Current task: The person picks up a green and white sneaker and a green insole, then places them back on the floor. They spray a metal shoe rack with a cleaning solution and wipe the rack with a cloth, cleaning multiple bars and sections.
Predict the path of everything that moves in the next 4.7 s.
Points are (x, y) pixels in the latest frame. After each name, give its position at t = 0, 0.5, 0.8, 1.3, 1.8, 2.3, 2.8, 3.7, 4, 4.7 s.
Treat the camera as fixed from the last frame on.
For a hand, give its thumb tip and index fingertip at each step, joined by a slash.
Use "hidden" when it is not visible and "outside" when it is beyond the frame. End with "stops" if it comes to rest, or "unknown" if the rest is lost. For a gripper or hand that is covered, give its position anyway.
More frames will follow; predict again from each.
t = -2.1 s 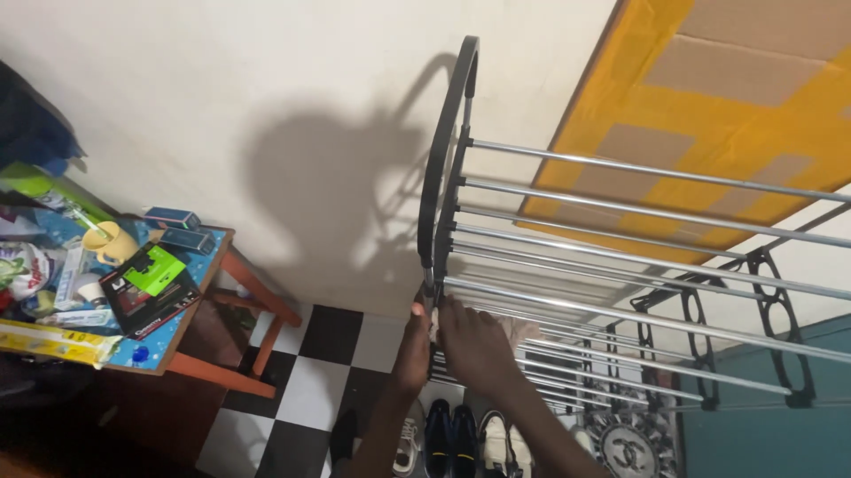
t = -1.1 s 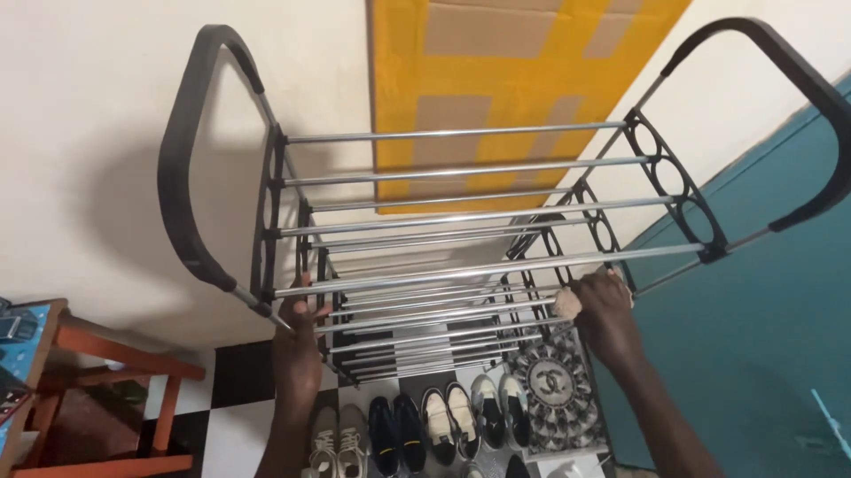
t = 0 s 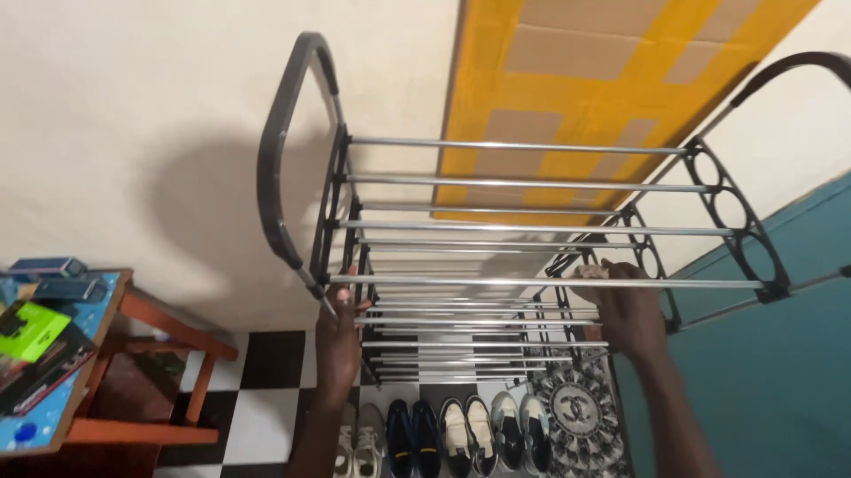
beige cleaning cloth: (590, 279) (487, 283) (362, 275) (364, 302) (395, 249) (392, 250) (595, 253) (584, 201) (522, 213) (386, 213)
left hand: (343, 291)/(350, 272) (343, 292)/(347, 282) (347, 296)/(350, 285) (348, 299)/(344, 280) (349, 298)/(339, 276) (347, 297)/(346, 273) (353, 299)/(358, 278) (353, 298)/(358, 277) (350, 303)/(352, 287) (341, 302)/(310, 267)
right hand: (601, 290)/(601, 267) (483, 287)/(475, 265) (367, 294)/(363, 262) (354, 288)/(352, 264) (389, 225)/(391, 212) (401, 255)/(389, 230) (595, 252)/(591, 238) (593, 209)/(596, 200) (536, 221)/(534, 205) (359, 229)/(354, 206)

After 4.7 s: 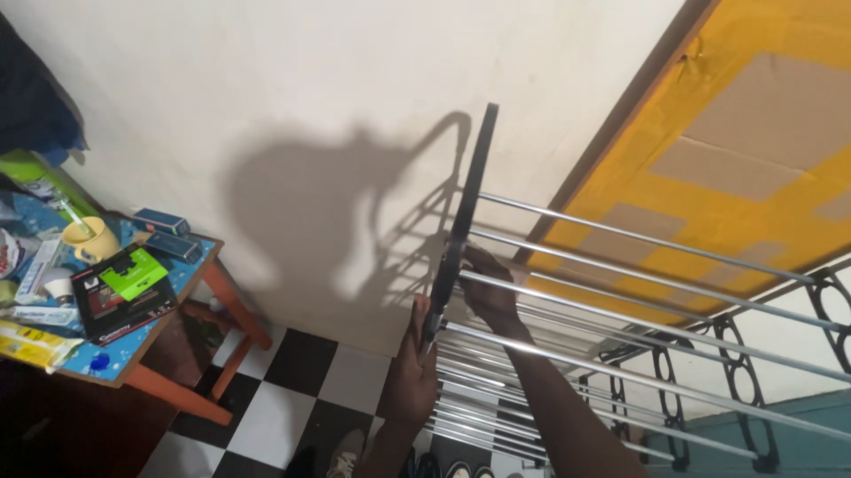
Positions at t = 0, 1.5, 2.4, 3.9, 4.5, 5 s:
beige cleaning cloth: (487, 266) (546, 367) (676, 438) (452, 395) (478, 405) (599, 452)
left hand: (431, 342)/(413, 299) (430, 340)/(430, 332) (439, 337)/(429, 314) (421, 374)/(432, 368) (426, 365)/(427, 375) (431, 365)/(433, 377)
right hand: (457, 273)/(458, 250) (549, 377)/(542, 363) outside (439, 399)/(442, 377) (471, 416)/(468, 393) (608, 450)/(606, 436)

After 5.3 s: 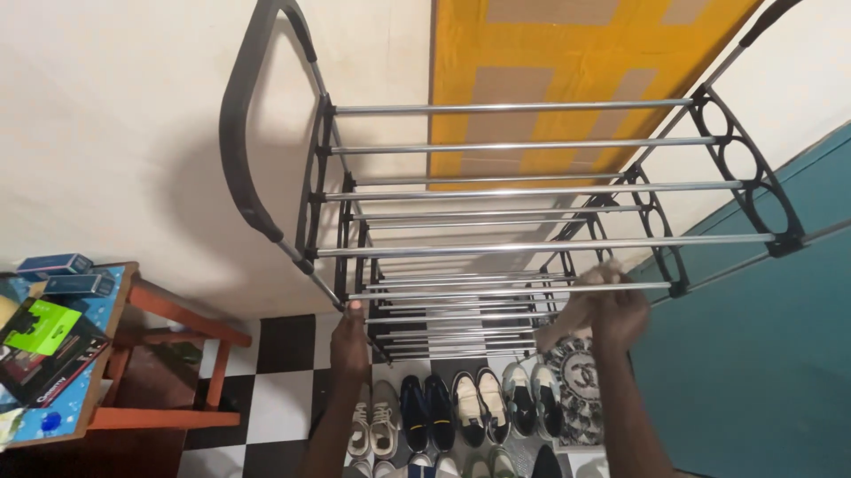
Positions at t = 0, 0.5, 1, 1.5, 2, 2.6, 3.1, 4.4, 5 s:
beige cleaning cloth: (582, 300) (517, 279) (364, 287) (370, 301) (410, 320) (383, 253) (511, 243) (377, 208) (561, 207)
left hand: (356, 304)/(368, 310) (353, 307)/(364, 304) (354, 328)/(350, 306) (349, 325)/(347, 300) (398, 330)/(387, 312) (388, 271)/(386, 264) (506, 255)/(510, 236) (380, 223)/(375, 197) (558, 220)/(556, 194)
right hand: (604, 286)/(613, 284) (505, 290)/(508, 275) (360, 295)/(360, 283) (370, 301)/(371, 295) (435, 303)/(431, 297) (530, 302)/(543, 271) (532, 310)/(543, 283) (531, 310)/(541, 279) (526, 309)/(532, 281)

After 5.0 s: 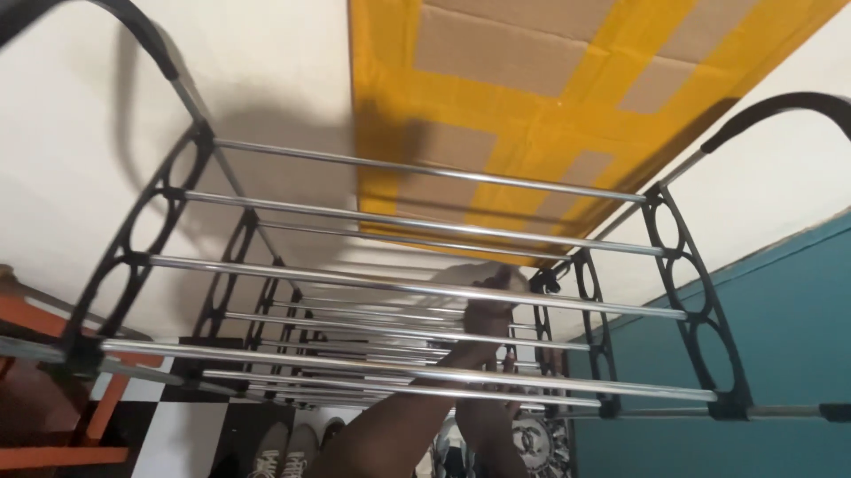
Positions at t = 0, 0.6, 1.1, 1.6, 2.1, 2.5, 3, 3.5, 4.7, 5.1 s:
beige cleaning cloth: (509, 281) (312, 276) (446, 308) (456, 437) outside outside outside (402, 467) outside (405, 446)
left hand: (506, 296)/(506, 266) (318, 290)/(316, 287) (408, 323)/(416, 313) (398, 452)/(406, 438) outside/(376, 466) (378, 465)/(380, 474) outside/(370, 467) (355, 436)/(353, 420) (337, 470)/(350, 463) (326, 454)/(333, 451)
right hand: (459, 393)/(470, 360) (456, 392)/(467, 358) (462, 386)/(479, 351) outside/(447, 474) (428, 475)/(411, 456) outside/(424, 448) (412, 465)/(410, 459) (457, 471)/(453, 462) outside outside

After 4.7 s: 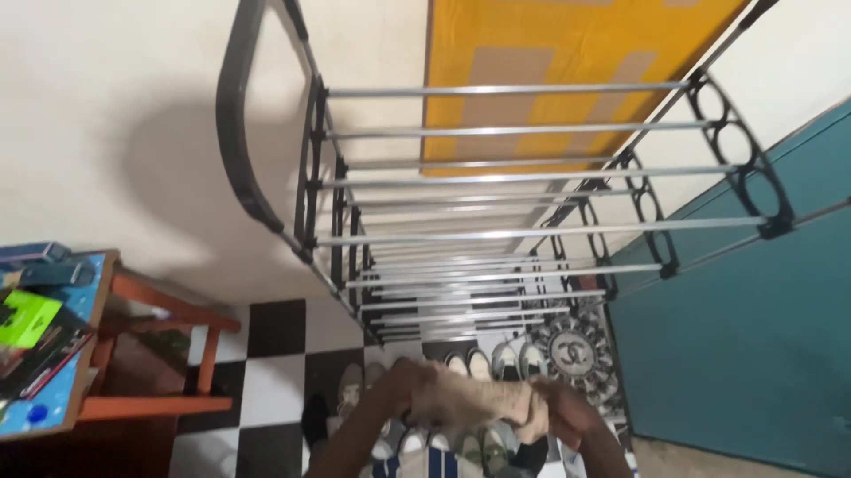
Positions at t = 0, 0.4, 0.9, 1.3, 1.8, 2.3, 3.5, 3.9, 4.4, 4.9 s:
beige cleaning cloth: (479, 400) (490, 341) (484, 373) (496, 358) (485, 351) (539, 317) (595, 308) (573, 283) (375, 297) (539, 318)
left hand: (437, 367)/(444, 363) (426, 354)/(430, 354) (426, 367)/(423, 349) (421, 347)/(418, 332) (513, 371)/(512, 359) (397, 338)/(389, 344) (368, 311)/(353, 309) (330, 299)/(327, 272) (323, 303)/(325, 278) (360, 304)/(343, 284)
right hand: (535, 380)/(519, 387) (563, 367)/(556, 362) (551, 371)/(554, 352) (572, 360)/(571, 348) (534, 353)/(504, 352) (535, 323)/(538, 311) (604, 311)/(601, 294) (555, 306)/(563, 283) (354, 332)/(335, 302) (565, 313)/(547, 292)

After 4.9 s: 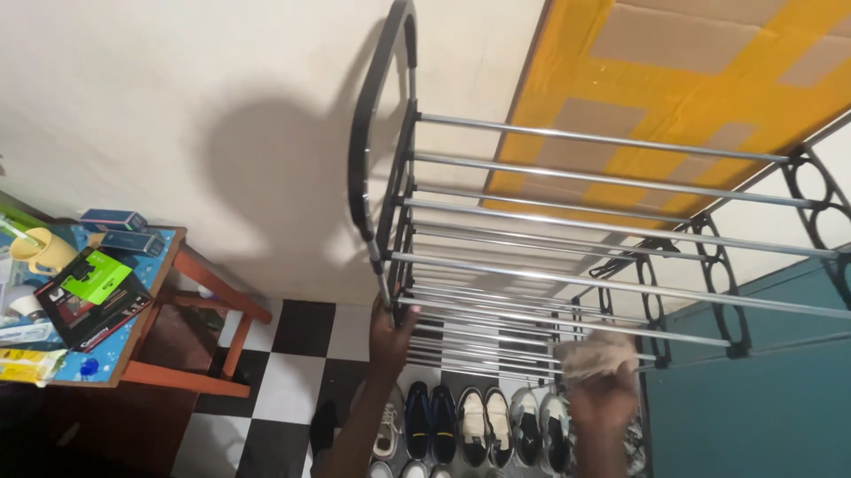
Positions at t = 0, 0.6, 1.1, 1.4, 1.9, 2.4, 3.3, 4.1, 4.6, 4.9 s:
beige cleaning cloth: (596, 357) (527, 306) (438, 258) (444, 260) (623, 276) (643, 251) (427, 231) (519, 322) (645, 391) (625, 394)
left hand: (416, 307)/(402, 284) (399, 314)/(396, 301) (395, 324)/(392, 289) (399, 318)/(395, 306) (401, 312)/(399, 297) (401, 312)/(394, 293) (403, 331)/(401, 323) (400, 310)/(403, 310) (405, 312)/(402, 316) (440, 375)/(419, 361)
right hand: (625, 357)/(608, 332) (496, 315)/(492, 297) (433, 268)/(430, 257) (433, 272)/(426, 253) (599, 280)/(598, 271) (640, 245)/(637, 235) (424, 246)/(420, 242) (512, 335)/(501, 325) (685, 423)/(665, 389) (653, 403)/(640, 387)

